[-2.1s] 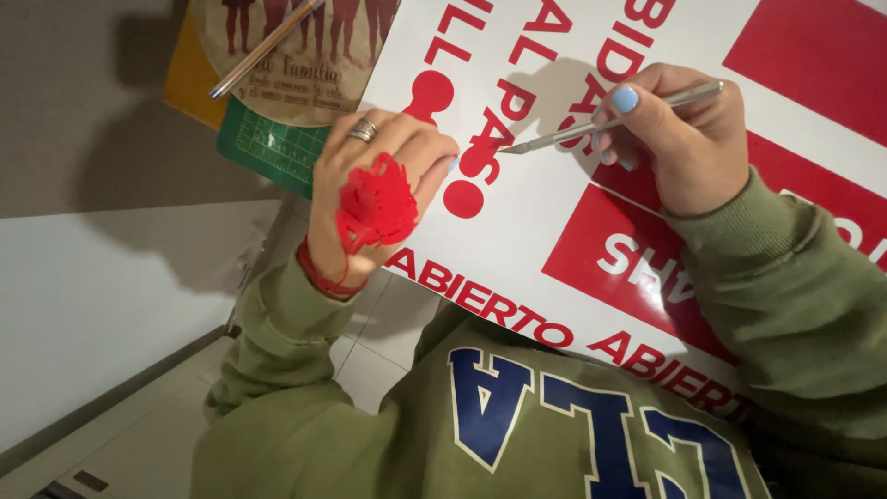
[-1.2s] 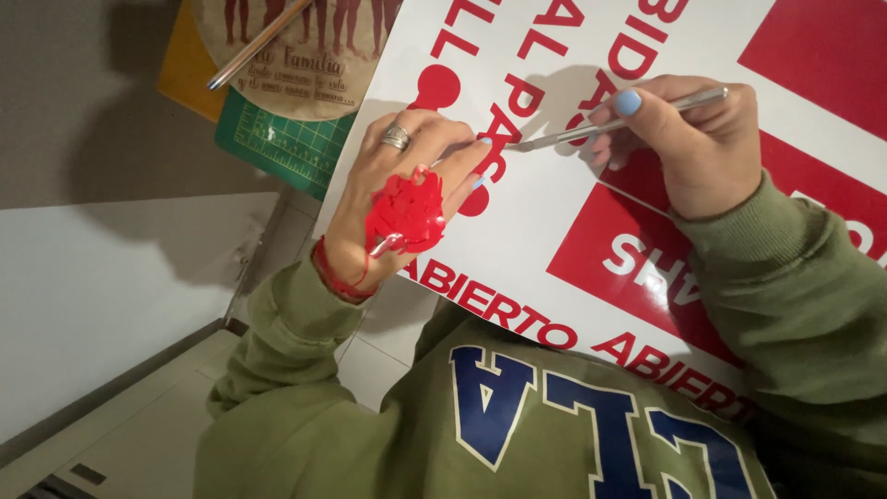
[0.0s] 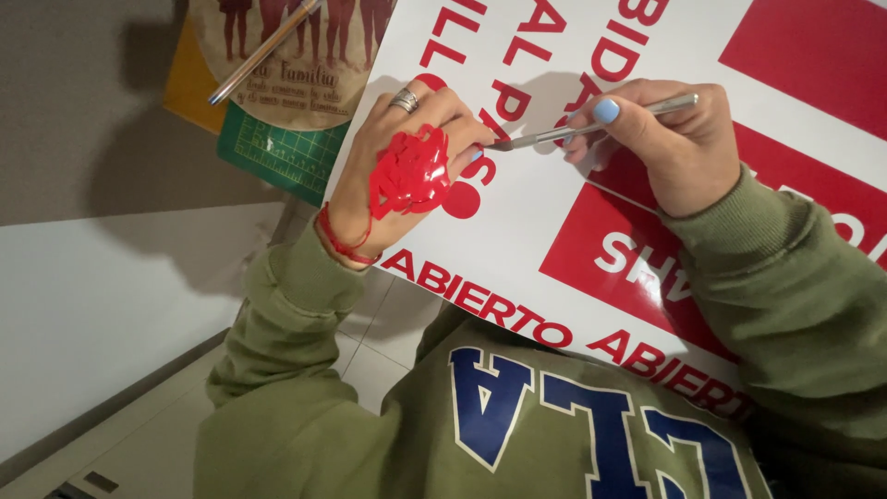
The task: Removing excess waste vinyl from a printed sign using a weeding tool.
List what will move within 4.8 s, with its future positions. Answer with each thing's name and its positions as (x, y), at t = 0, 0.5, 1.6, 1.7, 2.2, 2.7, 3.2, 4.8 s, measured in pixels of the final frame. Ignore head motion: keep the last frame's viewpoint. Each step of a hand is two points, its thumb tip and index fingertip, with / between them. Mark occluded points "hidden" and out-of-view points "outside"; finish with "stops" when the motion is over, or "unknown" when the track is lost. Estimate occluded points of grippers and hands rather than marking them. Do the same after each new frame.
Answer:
silver craft knife: (593, 126) (596, 127) (575, 162) (575, 160) (574, 160) (563, 168) (569, 166) (563, 96)
clump of red vinyl scraps: (410, 172) (393, 189) (327, 251) (331, 250) (371, 248) (385, 233) (361, 220) (397, 280)
left hand: (476, 138)/(487, 140) (457, 144)/(462, 155) (418, 224)/(417, 228) (421, 219)/(417, 224) (423, 220)/(457, 214) (439, 200)/(467, 188) (407, 239)/(434, 204) (492, 257)/(510, 157)
right hand: (600, 99)/(574, 122) (605, 95)/(577, 123) (576, 139)/(557, 158) (574, 136)/(558, 157) (567, 138)/(551, 157) (558, 158)/(542, 173) (569, 144)/(548, 165) (534, 183)/(565, 168)

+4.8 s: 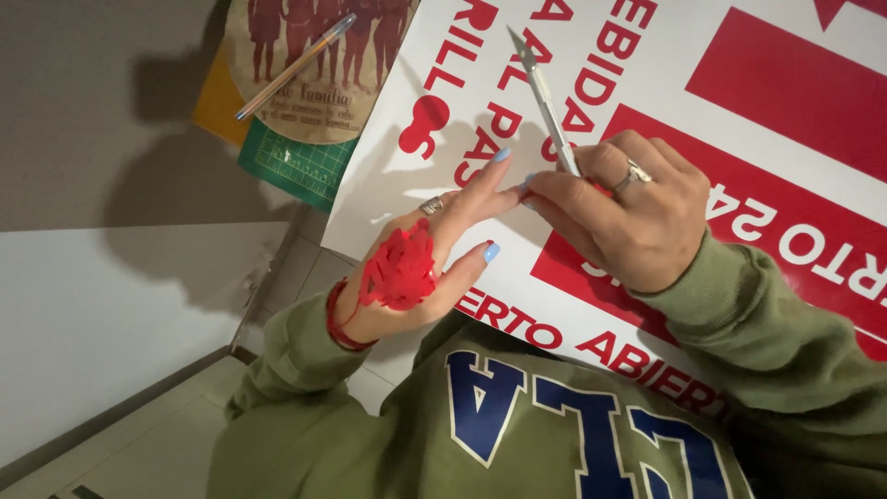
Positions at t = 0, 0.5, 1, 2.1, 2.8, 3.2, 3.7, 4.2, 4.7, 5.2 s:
silver craft knife: (547, 111) (489, 204) (513, 145) (518, 160) (504, 156) (500, 153) (510, 156) (498, 154) (504, 154) (526, 87)
clump of red vinyl scraps: (399, 268) (463, 257) (456, 266) (340, 206) (354, 194) (359, 181) (348, 165) (358, 153) (316, 161) (372, 186)
left hand: (485, 252)/(500, 157) (488, 194)/(522, 149) (515, 277)/(515, 235) (378, 152)/(404, 132) (389, 149)/(411, 124) (403, 142)/(417, 123) (395, 136)/(418, 122) (391, 114)/(394, 140) (386, 133)/(388, 128) (473, 179)/(488, 159)
right hand: (524, 186)/(551, 173) (511, 263)/(521, 259) (520, 248)/(523, 198) (540, 171)/(518, 154) (526, 169)/(501, 148) (519, 172)/(497, 143) (536, 162)/(512, 150) (526, 168)/(501, 146) (527, 165)/(505, 145) (529, 179)/(525, 151)

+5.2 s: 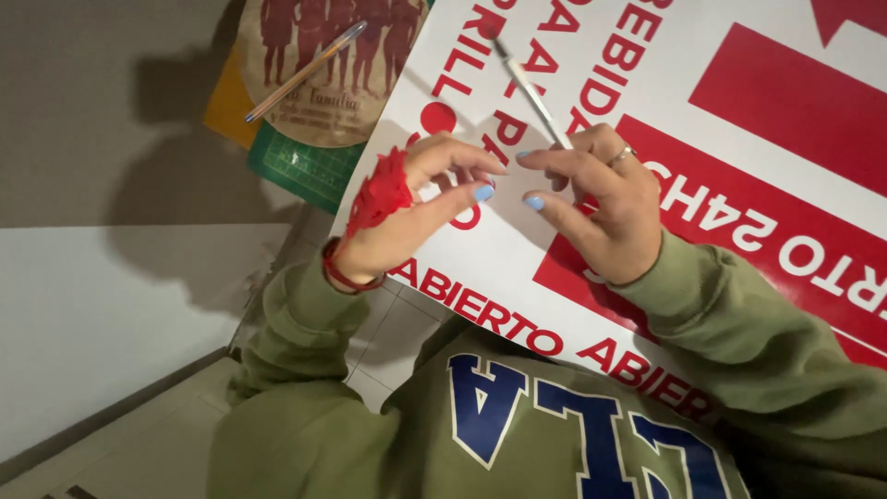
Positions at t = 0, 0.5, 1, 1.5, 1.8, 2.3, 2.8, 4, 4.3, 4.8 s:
silver craft knife: (534, 100) (524, 111) (505, 140) (510, 134) (531, 126) (489, 201) (498, 126) (516, 171) stops
clump of red vinyl scraps: (381, 193) (410, 240) (418, 263) (413, 239) (448, 224) (492, 232) (482, 249) (380, 202) (380, 203) (384, 193)
left hand: (480, 187)/(495, 169) (511, 183)/(482, 131) (532, 205)/(487, 180) (521, 193)/(477, 129) (506, 163)/(490, 104) (538, 186)/(540, 144) (512, 217)/(512, 222) (423, 159)/(419, 126) (420, 157)/(421, 128) (419, 151)/(433, 125)
right hand: (535, 188)/(531, 162) (552, 188)/(541, 186) (528, 214)/(513, 190) (537, 209)/(534, 200) (540, 217)/(537, 205) (512, 230)/(516, 226) (512, 255)/(513, 171) (548, 196)/(523, 176) stops

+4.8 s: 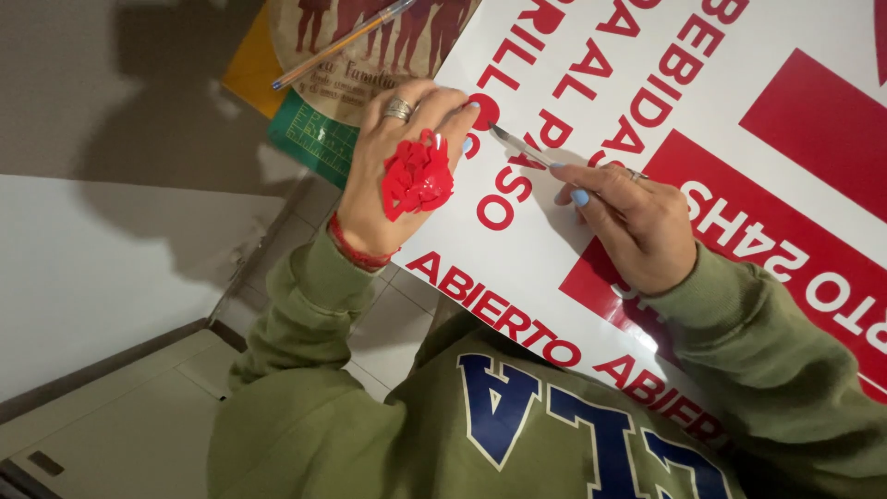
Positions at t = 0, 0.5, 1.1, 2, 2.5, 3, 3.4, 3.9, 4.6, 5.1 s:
silver craft knife: (554, 166) (555, 166) (555, 164) (551, 163) (551, 163) (551, 160) (570, 137) (596, 102) (616, 70) (614, 73)
clump of red vinyl scraps: (417, 175) (417, 167) (420, 168) (417, 164) (416, 163) (432, 141) (391, 121) (443, 94) (445, 85) (462, 4)
left hand: (460, 134)/(479, 108) (457, 128)/(478, 111) (458, 130)/(479, 109) (456, 122)/(478, 114) (456, 123)/(477, 111) (473, 102)/(470, 119) (452, 82)/(453, 78) (505, 108)/(528, 69) (509, 107)/(520, 78) (498, 11)/outside
right hand: (585, 194)/(562, 171) (589, 191)/(563, 171) (585, 190)/(560, 168) (584, 190)/(562, 167) (586, 194)/(560, 168) (588, 189)/(562, 163) (610, 168)/(584, 146) (636, 135)/(608, 111) (641, 82)/(616, 72) (639, 85)/(615, 71)

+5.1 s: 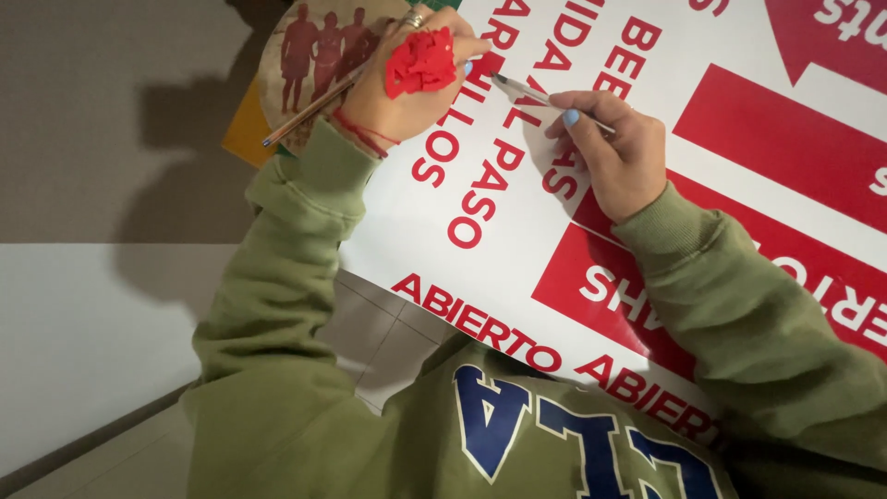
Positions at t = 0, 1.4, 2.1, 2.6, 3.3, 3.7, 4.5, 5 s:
silver craft knife: (554, 104) (581, 86) (812, 11) outside outside outside outside outside
clump of red vinyl scraps: (420, 62) (391, 34) (398, 53) (566, 381) (635, 404) (628, 413) (587, 387) (406, 285)
left hand: (452, 64)/(489, 46) (455, 29)/(454, 28) (482, 43)/(497, 40) (696, 355)/(734, 324) (756, 453)/(803, 390) (698, 455)/(748, 407) (670, 408)/(716, 378) (493, 284)/(514, 227)
right hand: (576, 112)/(556, 102) (595, 98)/(572, 83) (770, 39)/(766, 1) (787, 342)/(819, 351) (789, 439)/(793, 427) (687, 476)/(679, 449) outside outside

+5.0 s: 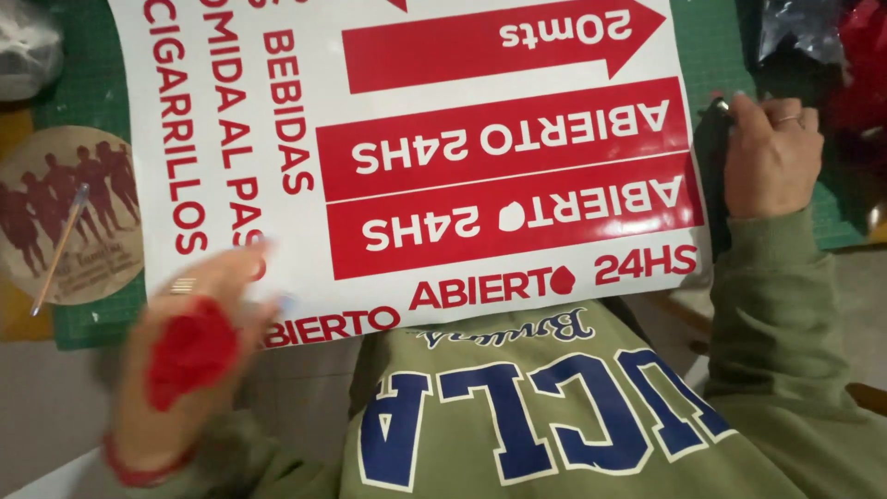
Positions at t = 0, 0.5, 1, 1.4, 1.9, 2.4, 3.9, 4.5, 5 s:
silver craft knife: (725, 108) (751, 122) (751, 122) hidden hidden hidden hidden hidden hidden
red and white vinyl sign sheet: (409, 152) (409, 152) (418, 197) (433, 201) (439, 205) (444, 212) (354, 230) (397, 214) (358, 229)
clump of red vinyl scraps: (190, 352) (286, 382) (307, 349) (315, 336) (317, 343) (318, 345) (272, 379) (292, 338) (288, 331)
left hand: (280, 301)/(263, 248) (356, 372)/(379, 351) (360, 330)/(364, 322) (352, 315)/(364, 317) (350, 332)/(372, 329) (351, 334)/(377, 341) (354, 346)/(330, 283) (373, 333)/(339, 249) (359, 313)/(322, 242)
right hand: (735, 117)/(737, 97) (601, 292)/(603, 236) (591, 280)/(587, 246) (597, 287)/(607, 235) (583, 285)/(587, 275) (582, 289)/(578, 272) (558, 294)/(577, 235) (561, 286)/(599, 215) (558, 277)/(593, 217)

